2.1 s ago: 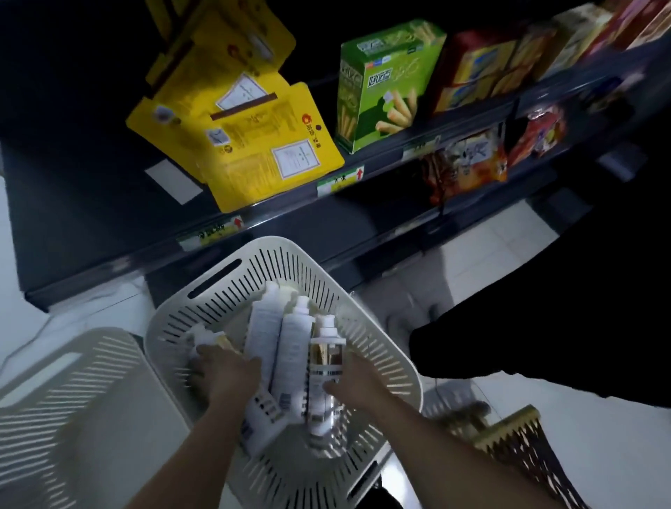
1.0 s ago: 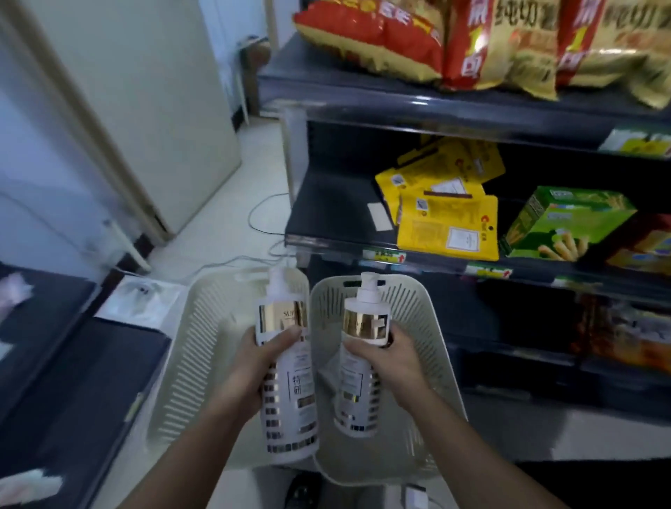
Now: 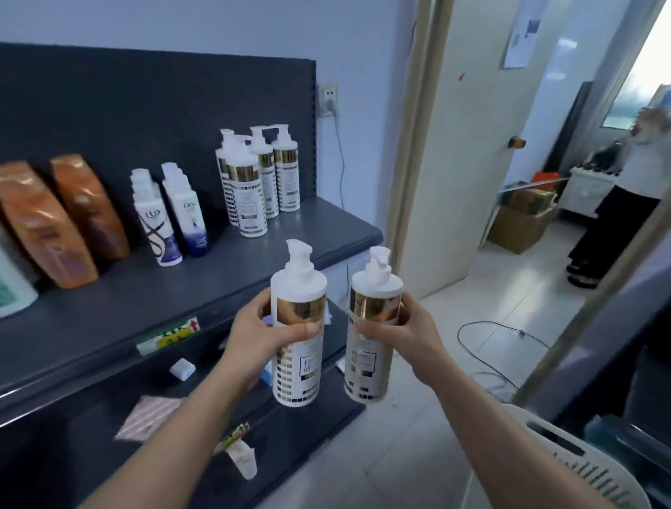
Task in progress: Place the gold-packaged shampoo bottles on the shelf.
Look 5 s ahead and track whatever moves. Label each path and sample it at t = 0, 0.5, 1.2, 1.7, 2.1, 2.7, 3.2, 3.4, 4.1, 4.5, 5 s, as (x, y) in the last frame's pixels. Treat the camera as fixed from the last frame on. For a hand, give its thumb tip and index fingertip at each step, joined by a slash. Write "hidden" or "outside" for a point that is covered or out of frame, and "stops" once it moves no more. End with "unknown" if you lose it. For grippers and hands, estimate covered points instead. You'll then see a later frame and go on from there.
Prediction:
white and gold pump shampoo bottle: (299, 334) (262, 210) (275, 170) (294, 168) (301, 164) (289, 173) (287, 172) (289, 169) (283, 188) stops
white and gold pump shampoo bottle: (372, 334) (326, 231) (310, 195) (302, 189) stops
left hand: (320, 335)/(303, 296) (279, 221)/(266, 201) (291, 187)/(277, 164) (301, 183)/(279, 159) (296, 178)/(279, 155) (287, 196)/(262, 177) (282, 195)/(262, 180) (290, 207)/(268, 180) (347, 224)/(342, 197) (416, 271)/(418, 244) (573, 429)/(576, 395)
right hand: (358, 330)/(373, 302) (313, 223)/(325, 206) (299, 187)/(307, 177) (298, 183)/(298, 171) (297, 185)/(299, 169) (295, 182)/(298, 166) (296, 182)/(297, 165) (301, 188)/(300, 168) (371, 231)/(381, 217) (450, 293)/(468, 278) outside

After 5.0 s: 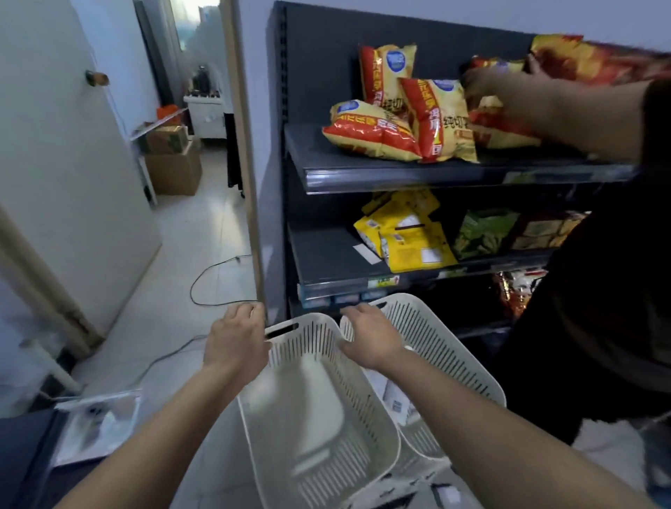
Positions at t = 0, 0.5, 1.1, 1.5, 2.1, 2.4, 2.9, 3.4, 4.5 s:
white and gold pump shampoo bottle: (377, 382) (377, 382) (379, 370) (377, 379) (398, 368) (398, 362) (314, 423) outside outside
white and gold pump shampoo bottle: (397, 398) (397, 398) (397, 396) (396, 409) (426, 382) (423, 366) (351, 379) (120, 457) outside
left hand: (274, 337)/(262, 310) (378, 354)/(372, 330) (389, 374)/(375, 362) (406, 352)/(375, 370) (408, 329)/(417, 351) (419, 327)/(420, 346) (358, 389)/(334, 386) outside unknown
right hand: (337, 338)/(343, 311) (426, 374)/(433, 354) (404, 381)/(416, 385) (397, 380)/(402, 388) (431, 352)/(422, 360) (427, 332)/(415, 346) (356, 373)/(344, 361) outside/(71, 451) outside

